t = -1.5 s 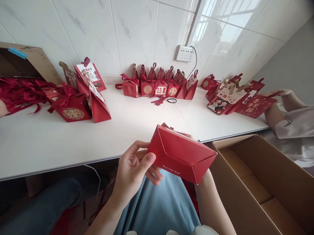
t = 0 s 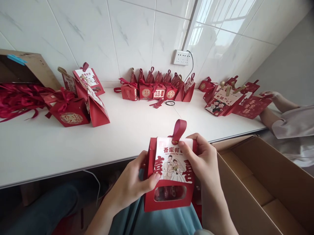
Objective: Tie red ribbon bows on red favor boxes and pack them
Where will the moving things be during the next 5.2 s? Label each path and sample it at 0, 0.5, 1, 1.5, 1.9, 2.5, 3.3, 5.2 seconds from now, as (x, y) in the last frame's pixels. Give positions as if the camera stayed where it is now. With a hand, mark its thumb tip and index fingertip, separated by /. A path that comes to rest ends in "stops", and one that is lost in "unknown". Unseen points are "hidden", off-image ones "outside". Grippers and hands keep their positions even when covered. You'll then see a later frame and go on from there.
red wedding favor box with red loop handle: (170, 174) (168, 174) (168, 173) (183, 159) (168, 156) (196, 158) (256, 189) hidden
left hand: (161, 172)/(159, 160) (159, 172)/(159, 157) (157, 169)/(157, 155) (169, 184)/(154, 143) (145, 141)/(157, 145) (178, 154)/(176, 147) (225, 182)/(221, 172) (179, 141)/(178, 138)
right hand: (179, 141)/(184, 148) (179, 138)/(184, 150) (181, 141)/(179, 141) (204, 141)/(195, 139) (192, 134)/(180, 145) (203, 136)/(193, 141) (296, 178)/(267, 170) unknown

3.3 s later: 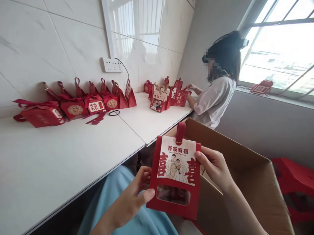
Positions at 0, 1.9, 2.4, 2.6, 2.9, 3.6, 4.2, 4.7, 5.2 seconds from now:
red wedding favor box with red loop handle: (176, 176) hidden hidden hidden hidden (141, 164) stops
red wedding favor box with gold loop handle: outside outside outside outside (14, 186) (25, 209) (27, 207) stops
left hand: (156, 184)/(158, 172) (131, 153)/(130, 150) outside outside outside outside outside outside outside

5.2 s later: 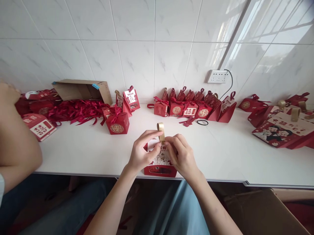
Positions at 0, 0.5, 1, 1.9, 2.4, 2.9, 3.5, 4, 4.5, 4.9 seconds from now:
red wedding favor box with gold loop handle: (160, 160) (161, 159) (161, 159) (161, 159) (171, 153) (174, 158) (181, 165) (192, 170) (201, 199) (204, 201)
left hand: (160, 143)/(165, 133) (160, 141)/(165, 133) (160, 142)/(164, 134) (154, 159)/(139, 129) (161, 169)/(150, 142) (153, 152)/(156, 145) (161, 161)/(168, 158) (158, 167)/(172, 160) (181, 220)/(183, 179) (183, 221)/(184, 180)
right hand: (168, 143)/(163, 143) (168, 140)/(163, 143) (167, 144)/(163, 143) (175, 156)/(181, 135) (190, 155)/(186, 147) (194, 154)/(192, 169) (201, 149)/(205, 165) (223, 156)/(221, 175) (236, 176)/(226, 183) (241, 180)/(226, 182)

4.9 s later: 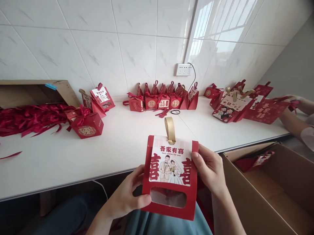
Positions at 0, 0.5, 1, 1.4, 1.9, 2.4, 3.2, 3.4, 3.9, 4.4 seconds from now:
red wedding favor box with gold loop handle: (171, 176) (176, 180) (173, 175) (169, 171) (168, 170) (167, 168) (191, 160) (189, 158) (190, 157) (178, 158)
left hand: (151, 196)/(156, 165) (157, 196)/(160, 169) (155, 192)/(158, 166) (153, 189)/(157, 164) (152, 188)/(156, 164) (152, 185)/(154, 162) (181, 184)/(160, 144) (174, 172)/(166, 143) (165, 167)/(164, 143) (184, 181)/(180, 160)
right hand: (191, 151)/(184, 156) (178, 128)/(179, 132) (183, 120)/(174, 116) (172, 138)/(170, 117) (171, 134)/(168, 119) (182, 157)/(181, 137) (200, 163)/(192, 147) (196, 155)/(187, 151) (192, 156)/(185, 151) unknown

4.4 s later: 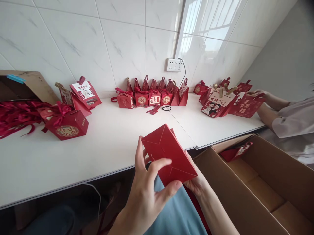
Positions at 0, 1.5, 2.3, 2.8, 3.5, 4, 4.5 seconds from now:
red wedding favor box with gold loop handle: (168, 155) (169, 155) (173, 156) (178, 161) (173, 161) (188, 164) (183, 163)
left hand: (175, 179)/(170, 158) (143, 155)/(146, 144) (152, 163)/(159, 159) (158, 166)/(163, 157) (160, 150)/(158, 156) (153, 160)/(165, 153) (151, 159)/(163, 150)

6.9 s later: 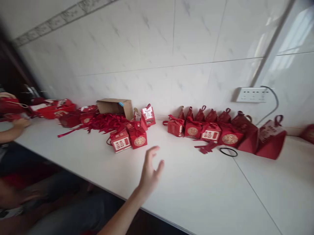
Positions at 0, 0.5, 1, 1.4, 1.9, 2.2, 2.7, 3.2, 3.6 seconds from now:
red hexagonal favor box with white label and ribbon bow: (120, 140) (124, 155) (129, 172) (148, 190) (144, 189) (151, 189) (153, 191) (156, 193) (157, 185)

